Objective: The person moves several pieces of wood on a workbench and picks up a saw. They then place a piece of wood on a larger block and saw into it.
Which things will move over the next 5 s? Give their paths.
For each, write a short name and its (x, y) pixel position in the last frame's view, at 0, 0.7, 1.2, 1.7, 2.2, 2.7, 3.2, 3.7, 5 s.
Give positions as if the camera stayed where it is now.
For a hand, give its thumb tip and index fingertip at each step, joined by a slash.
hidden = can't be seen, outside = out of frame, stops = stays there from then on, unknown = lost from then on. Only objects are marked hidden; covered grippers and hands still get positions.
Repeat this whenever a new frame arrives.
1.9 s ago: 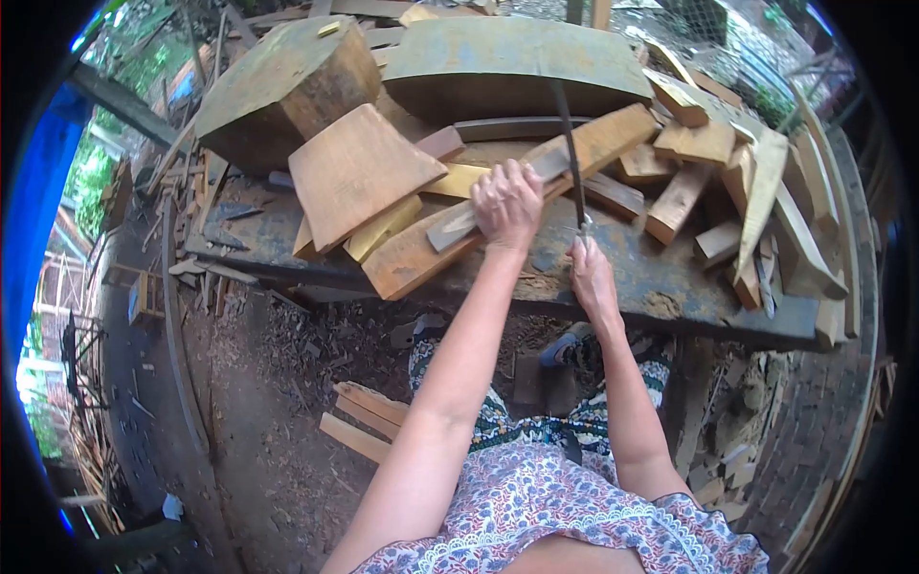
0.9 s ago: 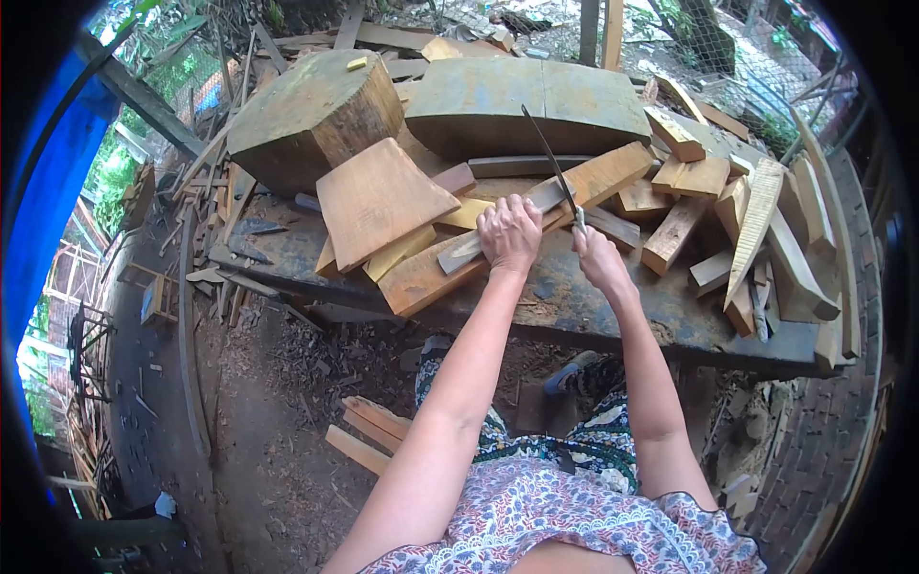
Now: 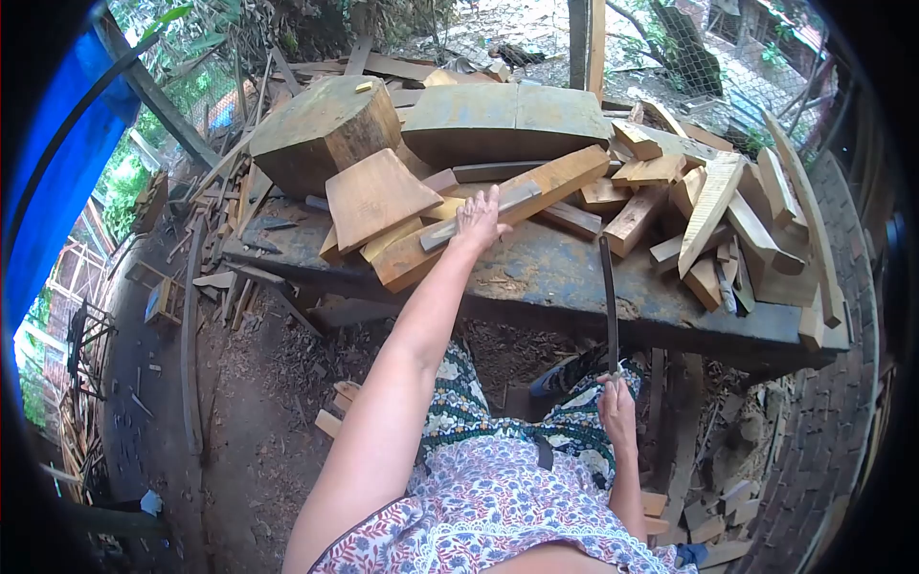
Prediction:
hand saw with narrow dark blade: (612, 323) (623, 353) (601, 320) (569, 243) (549, 270) (545, 255) (536, 239) (533, 233) (533, 228)
thin grey wood strip: (481, 214) (475, 239) stops
left hand: (507, 232)/(493, 186) (498, 259)/(497, 214) (500, 261)/(490, 212) (515, 228)/(496, 211) (519, 213)/(509, 215) stops
right hand: (608, 383)/(600, 383) (613, 416)/(604, 410) (605, 388)/(611, 373) (576, 303)/(586, 293) (561, 319)/(569, 315) (562, 307)/(567, 305) (554, 294)/(559, 293) (548, 283)/(555, 283) (547, 274)/(554, 276)

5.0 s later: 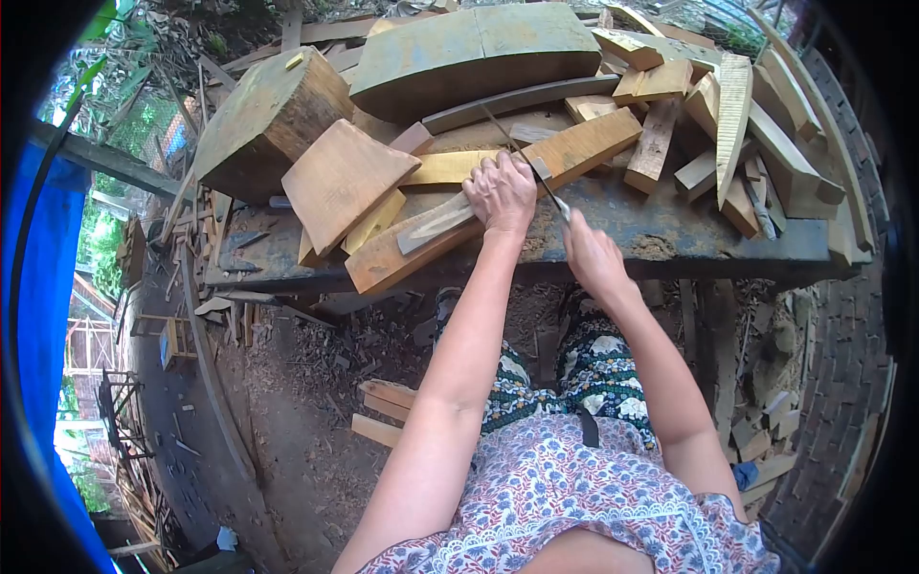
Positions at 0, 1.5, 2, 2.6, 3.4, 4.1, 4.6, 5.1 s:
hand saw with narrow dark blade: (538, 175) (543, 186) (552, 200) (536, 176) (543, 193) (530, 171) stops
right hand: (568, 229)/(575, 229) (574, 247)/(582, 246) (580, 250)/(585, 251) (570, 234)/(578, 236) (570, 247)/(577, 250) (558, 231)/(566, 234) stops

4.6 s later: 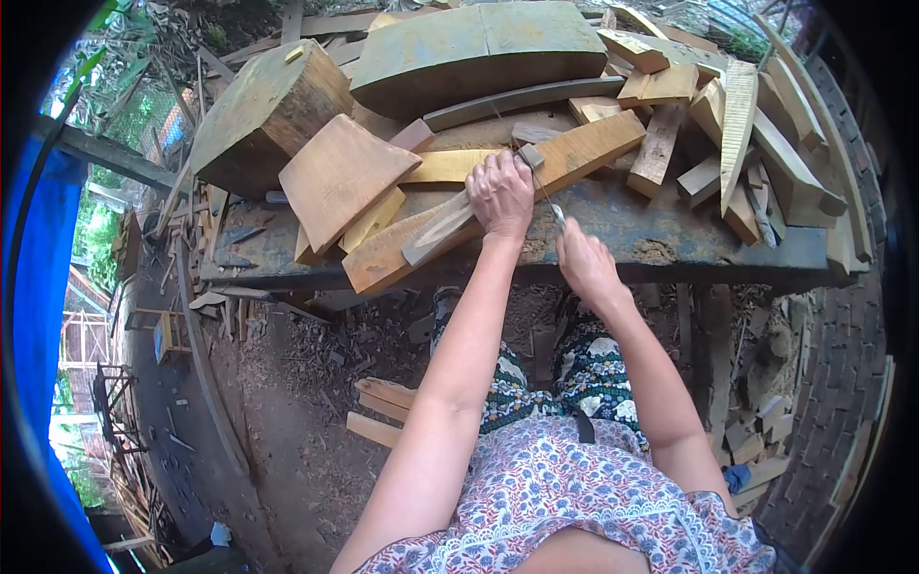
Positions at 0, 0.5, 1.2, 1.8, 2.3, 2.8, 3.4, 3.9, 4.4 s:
hand saw with narrow dark blade: (534, 174) (534, 176) (516, 147) (515, 144) (514, 145) (518, 149) stops
right hand: (562, 235)/(569, 238) (561, 235)/(569, 236) (547, 199)/(555, 201) (542, 195)/(551, 197) (544, 190)/(552, 197) (547, 198)/(556, 202) (549, 202)/(557, 205) stops

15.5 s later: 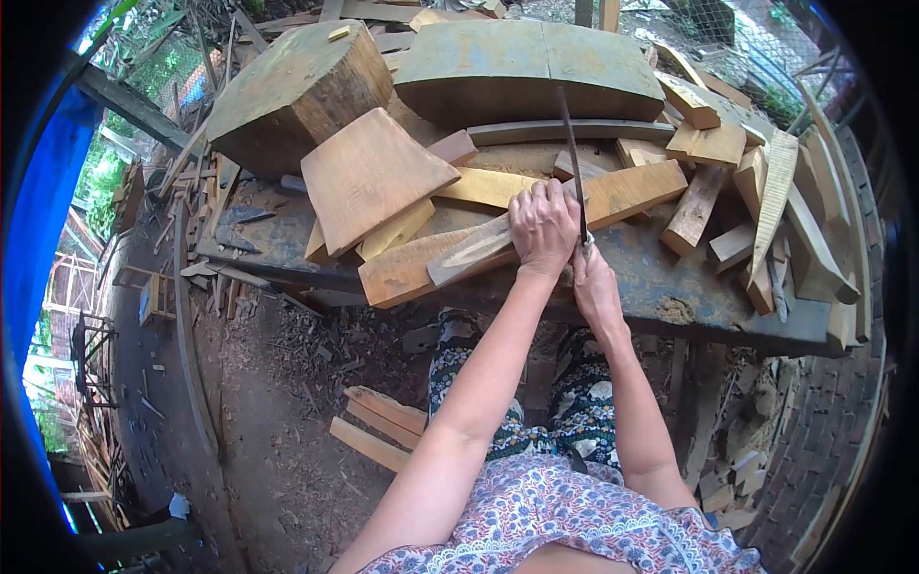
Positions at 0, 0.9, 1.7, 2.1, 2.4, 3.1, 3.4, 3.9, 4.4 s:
hand saw with narrow dark blade: (577, 178) (570, 188) (581, 213) (571, 192) (565, 180) (577, 202) (567, 182) stops
right hand: (579, 249)/(579, 250) (594, 254)/(596, 259) (598, 273)/(602, 276) (593, 258)/(597, 262) (589, 244)/(593, 248) (593, 266)/(598, 271) (589, 249)/(594, 252) (587, 247)/(593, 252) (583, 243)/(590, 247)

